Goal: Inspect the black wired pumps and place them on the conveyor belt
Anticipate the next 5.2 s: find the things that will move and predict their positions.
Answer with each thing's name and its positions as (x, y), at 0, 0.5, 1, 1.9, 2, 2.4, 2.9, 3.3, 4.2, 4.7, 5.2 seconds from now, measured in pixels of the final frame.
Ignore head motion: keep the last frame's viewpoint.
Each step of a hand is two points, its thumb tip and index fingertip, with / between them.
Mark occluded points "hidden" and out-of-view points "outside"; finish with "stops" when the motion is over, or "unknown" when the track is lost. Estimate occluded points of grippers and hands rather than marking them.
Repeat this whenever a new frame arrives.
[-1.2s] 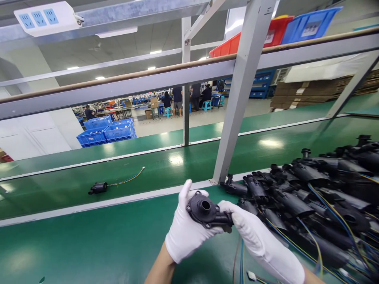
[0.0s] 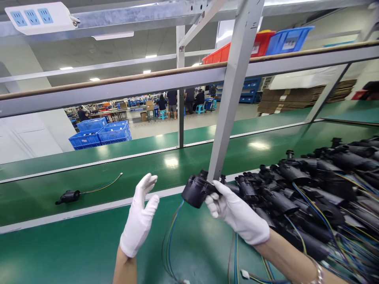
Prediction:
black wired pump: (197, 190) (199, 166) (200, 158) (130, 166) stops
black wired pump: hidden (258, 229) (258, 229) (226, 215) (216, 213) (143, 198) (154, 195) (173, 195) (180, 198) (184, 206) (196, 203)
left hand: (154, 192)/(149, 176) (151, 189)/(146, 175) (159, 188)/(154, 175) (223, 213)/(210, 198) (213, 207)/(204, 194) (136, 190)/(153, 183) (145, 185)/(154, 186) (161, 186)/(172, 186) (163, 188)/(187, 191) (166, 192)/(193, 194) (213, 220)/(168, 180)

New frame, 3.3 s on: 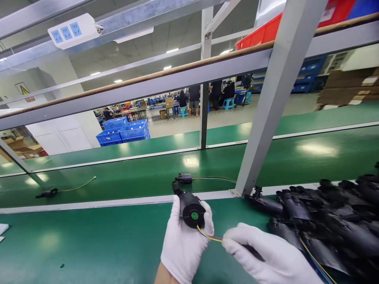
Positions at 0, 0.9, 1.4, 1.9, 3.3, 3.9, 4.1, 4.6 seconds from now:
black wired pump: (191, 208) (201, 213) (210, 224) (231, 223) (278, 188) (288, 190) (298, 184) (290, 180)
left hand: (178, 194)/(190, 195) (179, 196)/(208, 204) (182, 202)/(216, 208) (243, 247)/(186, 188) (178, 184)/(174, 179) (166, 186)/(162, 182) (154, 181)/(151, 177) (141, 181)/(137, 177)
right hand: (224, 238)/(229, 255) (224, 237)/(240, 261) (238, 237)/(228, 255) (259, 243)/(248, 248) (286, 193)/(275, 208) (266, 195)/(267, 218) (270, 194)/(267, 214) (263, 193)/(266, 215)

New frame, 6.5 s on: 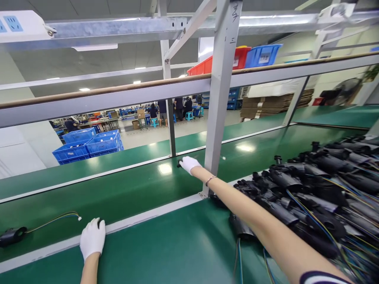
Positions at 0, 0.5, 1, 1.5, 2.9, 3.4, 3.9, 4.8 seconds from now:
black wired pump: (182, 163) (189, 183) stops
black wired pump: (243, 226) (243, 226) (225, 224) (171, 210) (210, 247) (210, 249) (208, 245) (208, 246)
left hand: (102, 221)/(99, 219) (101, 220)/(100, 220) (151, 222)/(149, 218) (162, 204)/(180, 203) (216, 259)/(190, 223) (216, 260)/(189, 224) (226, 265)/(188, 222) (218, 255)/(188, 222)
right hand: (178, 164)/(181, 162) (199, 191)/(201, 187) (231, 231)/(222, 219) (188, 235)/(182, 215) (248, 250)/(238, 262) (248, 258)/(234, 264) (242, 255)/(223, 264) (237, 250)/(221, 261)

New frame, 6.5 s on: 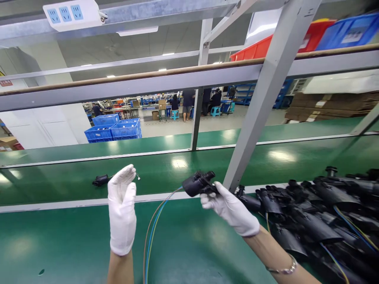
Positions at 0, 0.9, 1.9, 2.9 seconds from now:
black wired pump: (198, 184) hidden (223, 176) (223, 176)
left hand: (131, 181)/(128, 169) (147, 179)/(147, 171) (224, 220)/(222, 212) (264, 243)/(268, 242)

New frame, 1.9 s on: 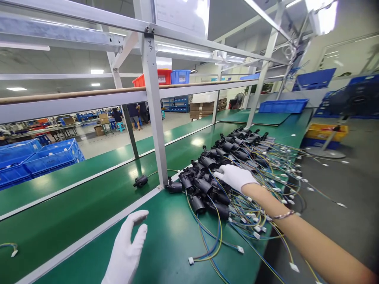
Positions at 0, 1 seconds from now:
left hand: (144, 221)/(146, 213) (172, 221)/(176, 218)

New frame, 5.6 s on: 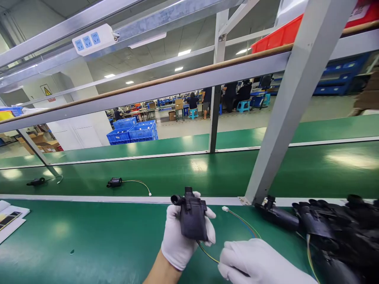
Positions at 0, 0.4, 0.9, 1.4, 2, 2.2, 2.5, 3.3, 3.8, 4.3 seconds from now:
black wired pump: (192, 216) (199, 222) (234, 223) (225, 223) (211, 167) (210, 157) (205, 177) (205, 183) stops
black wired pump: hidden hidden hidden hidden hidden hidden hidden outside (269, 217) (190, 200)
left hand: (179, 199)/(200, 197) (181, 205)/(199, 196) (211, 232)/(182, 193) (215, 232)/(190, 194) (147, 192)/(130, 175) (147, 190)/(134, 174) (157, 189)/(148, 175) (250, 234)/(246, 220) (264, 222)/(262, 208) (182, 192)/(196, 192)

